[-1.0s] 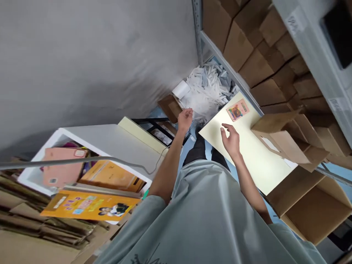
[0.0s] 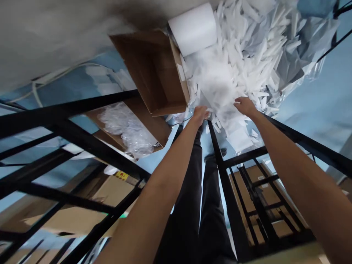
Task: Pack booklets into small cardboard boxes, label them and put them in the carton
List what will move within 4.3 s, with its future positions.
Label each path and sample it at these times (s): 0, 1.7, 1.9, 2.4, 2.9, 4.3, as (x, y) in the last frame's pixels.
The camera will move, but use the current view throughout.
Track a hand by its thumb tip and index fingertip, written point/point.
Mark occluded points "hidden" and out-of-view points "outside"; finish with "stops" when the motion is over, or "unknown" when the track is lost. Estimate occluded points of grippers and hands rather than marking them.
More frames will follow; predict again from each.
white foam wrapping sheet: (219, 92) (304, 170) hidden hidden outside (297, 262)
left hand: (209, 106)/(206, 107) (249, 182)/(255, 169) unknown

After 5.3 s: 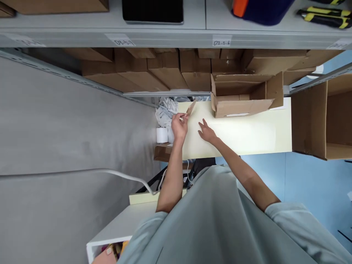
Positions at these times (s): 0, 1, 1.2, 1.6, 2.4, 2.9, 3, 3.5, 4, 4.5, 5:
small pink booklet: (190, 109) (262, 134) (262, 134) (263, 134) (256, 134) (250, 133) (250, 133) (254, 135) stops
white foam wrapping sheet: (215, 136) (215, 136) (215, 136) (257, 135) (262, 136) (254, 133) (254, 133) (294, 140) (345, 168) stops
yellow and black utility knife: (326, 17) (326, 17) (326, 17) (326, 17) (326, 17) (326, 17) (326, 17) (326, 17) (320, 11) (328, 30) (268, 131)
left hand: (186, 118)/(186, 117) (256, 137)/(256, 137) (256, 137)/(256, 137) (258, 138)/(257, 134) (251, 135)/(250, 135) (244, 134)/(244, 135) (243, 135)/(243, 134) (271, 123)/(274, 120) outside (301, 96)/(302, 96) (242, 131)/(243, 131)
right hand: (200, 132)/(198, 124) (268, 136)/(267, 135) (272, 135)/(270, 134) (273, 134)/(271, 135) (262, 135)/(256, 128) (257, 139)/(250, 136) (256, 140)/(250, 137) (279, 122)/(272, 116) (331, 19)/(325, 10) (333, 46)/(340, 28) (270, 136)/(269, 128)

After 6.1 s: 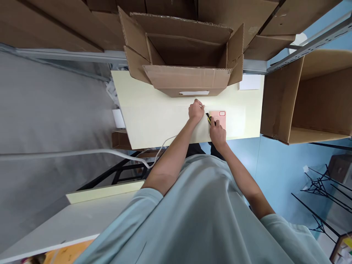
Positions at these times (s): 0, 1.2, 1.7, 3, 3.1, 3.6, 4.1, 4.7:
small pink booklet: (218, 120) (218, 120) (218, 120) (225, 120) (229, 121) (229, 120) (234, 125) (212, 138)
white foam wrapping sheet: (216, 121) (235, 140) (235, 140) (234, 121) (237, 121) (232, 120) (235, 123) (213, 140)
yellow and black utility knife: (210, 120) (250, 117) outside hidden hidden hidden outside outside
left hand: (203, 106)/(202, 105) (240, 116)/(242, 118) unknown
right hand: (213, 127)/(212, 117) (252, 123)/(253, 111) outside (248, 119)/(250, 123) (251, 119)/(254, 123) (237, 120)/(237, 121) (237, 124)/(234, 125) (224, 131)/(223, 131)

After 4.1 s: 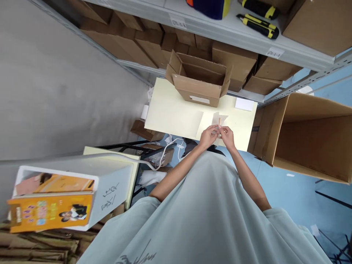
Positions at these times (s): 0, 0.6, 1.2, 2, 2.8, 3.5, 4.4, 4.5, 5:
small pink booklet: (217, 126) (195, 128) (174, 116) (168, 102) (188, 103) (180, 99) (188, 80) (191, 67) (203, 79)
white foam wrapping sheet: (217, 125) (195, 128) (171, 116) (164, 100) (185, 101) (178, 97) (188, 77) (191, 66) (202, 77)
left hand: (217, 133)/(220, 132) (193, 122)/(195, 122) (172, 114)/(181, 113) (170, 102)/(175, 100) (179, 101)/(185, 102) (187, 110)/(190, 107) (179, 86)/(185, 81) (183, 84)/(188, 73) (189, 85)/(192, 90)
right hand: (218, 126)/(219, 129) (204, 124)/(206, 127) (189, 111)/(193, 120) (192, 103)/(197, 101) (200, 106)/(202, 107) (185, 104)/(190, 105) (203, 85)/(208, 88) (209, 76)/(214, 77) (214, 81)/(219, 82)

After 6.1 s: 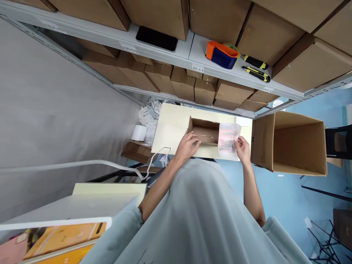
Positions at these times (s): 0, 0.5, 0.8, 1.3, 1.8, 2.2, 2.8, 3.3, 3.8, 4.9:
small pink booklet: (228, 141) (202, 137) (202, 138) (209, 135) (209, 135) (209, 135) (209, 135) (209, 135) (209, 135) hidden
white foam wrapping sheet: (228, 141) (201, 137) (201, 138) (209, 135) (209, 135) (209, 135) (209, 135) (209, 135) (209, 135) hidden
left hand: (200, 141)/(201, 143) (199, 146)/(200, 146) (199, 146)/(200, 147) (199, 146)/(200, 146) (199, 154)/(200, 157) (206, 156)/(203, 151) (198, 137)/(190, 127) (201, 139)/(195, 133) (199, 140)/(197, 130) (198, 135)/(192, 123)
right hand: (234, 138)/(233, 137) (215, 139)/(209, 137) (210, 137)/(207, 137) (225, 135)/(222, 129) (228, 125)/(226, 120) (227, 122)/(223, 125) (235, 123)/(230, 123) (234, 120)/(227, 123) (232, 119)/(228, 122) (229, 133)/(227, 130)

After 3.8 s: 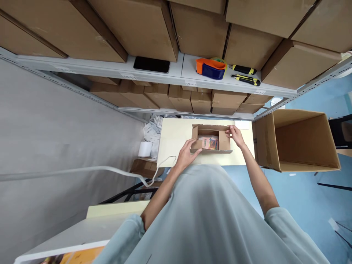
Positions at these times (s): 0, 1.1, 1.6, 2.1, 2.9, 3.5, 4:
orange and blue tape dispenser: (211, 68) (211, 68) (211, 68) (211, 68) (207, 67) (210, 115) (211, 132)
left hand: (200, 149)/(197, 140) (199, 144)/(192, 134) (197, 142)/(196, 137) (196, 139)/(197, 133) (197, 96)/(200, 91) (200, 134)/(200, 130) (183, 148)/(183, 136)
right hand: (230, 124)/(227, 127) (229, 138)/(227, 135) (225, 140)/(226, 137) (225, 137)/(224, 133) (210, 75)/(209, 66) (205, 132)/(204, 121) (199, 148)/(200, 141)

